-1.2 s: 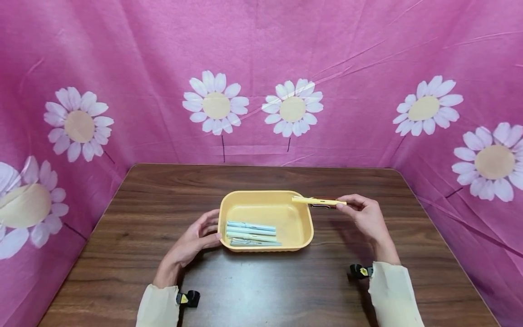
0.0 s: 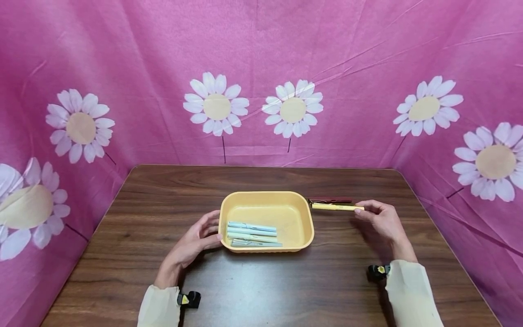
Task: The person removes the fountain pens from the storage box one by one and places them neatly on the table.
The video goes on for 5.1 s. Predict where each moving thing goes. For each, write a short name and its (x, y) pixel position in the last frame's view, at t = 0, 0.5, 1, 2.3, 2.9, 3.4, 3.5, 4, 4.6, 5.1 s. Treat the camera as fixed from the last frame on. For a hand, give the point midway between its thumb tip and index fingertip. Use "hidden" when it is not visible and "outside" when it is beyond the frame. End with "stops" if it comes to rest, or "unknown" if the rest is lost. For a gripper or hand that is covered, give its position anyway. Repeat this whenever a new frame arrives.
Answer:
right hand: (364, 210) (362, 211) (360, 212) (362, 210) (343, 205) (322, 201) (319, 201) (297, 207) (287, 208) (274, 217)

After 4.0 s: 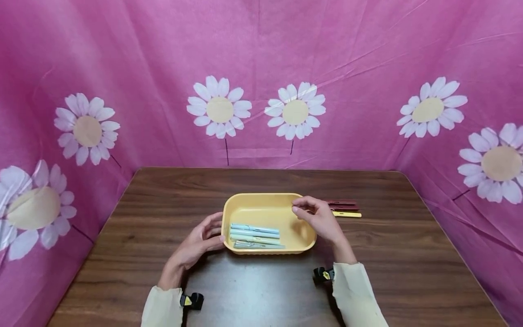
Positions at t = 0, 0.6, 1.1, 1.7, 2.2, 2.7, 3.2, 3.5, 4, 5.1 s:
light blue fountain pen: (255, 228) (255, 228) (255, 228) (255, 228) (256, 229) (256, 225) (259, 220) (259, 212) (269, 208) (308, 205)
right hand: (299, 209) (289, 210) (277, 219) (273, 231) (273, 233) (273, 230) (274, 225) (276, 219) (288, 214) (331, 209)

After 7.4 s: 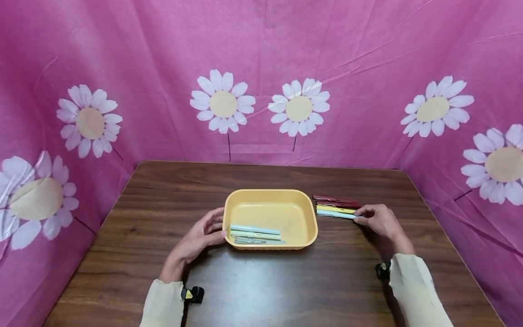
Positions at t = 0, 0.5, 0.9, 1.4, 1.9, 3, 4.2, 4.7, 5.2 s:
pale green fountain pen: (256, 235) (256, 235) (256, 235) (256, 235) (256, 235) (256, 235) (255, 236) (255, 232) (262, 219)
right hand: (362, 220) (363, 215) (353, 205) (321, 200) (294, 209) (271, 234) (271, 243) (269, 235) (277, 222)

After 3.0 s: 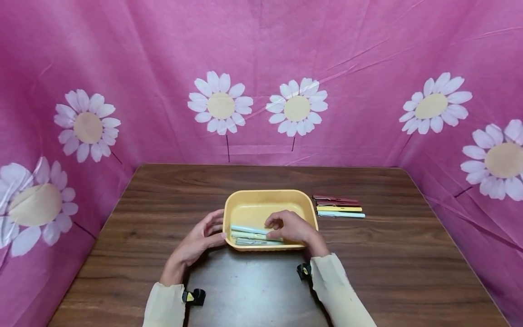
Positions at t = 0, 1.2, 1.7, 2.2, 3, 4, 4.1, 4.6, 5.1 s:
pale green fountain pen: (257, 236) (255, 237) (255, 233) (262, 220) (285, 205) (312, 195) (315, 195) (321, 193) (330, 192)
right hand: (270, 234) (271, 243) (269, 236) (277, 222) (302, 208) (330, 199) (332, 198) (339, 196) (348, 193)

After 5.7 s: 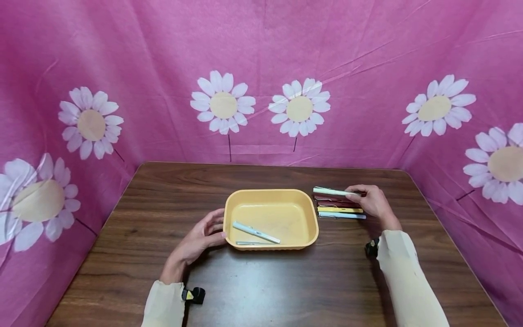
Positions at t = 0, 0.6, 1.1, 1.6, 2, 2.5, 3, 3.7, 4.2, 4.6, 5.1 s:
right hand: (354, 194) (351, 196) (351, 196) (351, 197) (351, 196) (353, 190) (342, 184) (315, 192) (294, 204) (283, 212) (275, 224)

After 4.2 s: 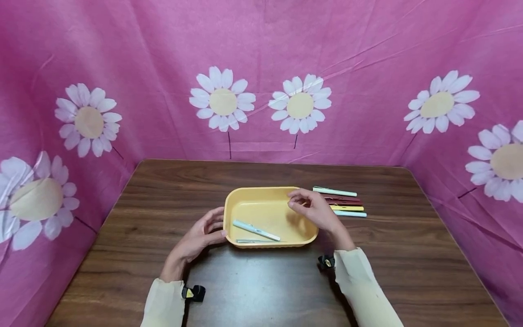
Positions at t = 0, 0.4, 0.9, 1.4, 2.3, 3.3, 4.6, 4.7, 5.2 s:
light blue fountain pen: (257, 231) (257, 231) (257, 231) (257, 231) (256, 229) (264, 214) (288, 206) (290, 206) (305, 204)
right hand: (294, 202) (283, 210) (275, 222) (274, 235) (277, 232) (279, 215) (310, 208) (313, 207) (329, 206)

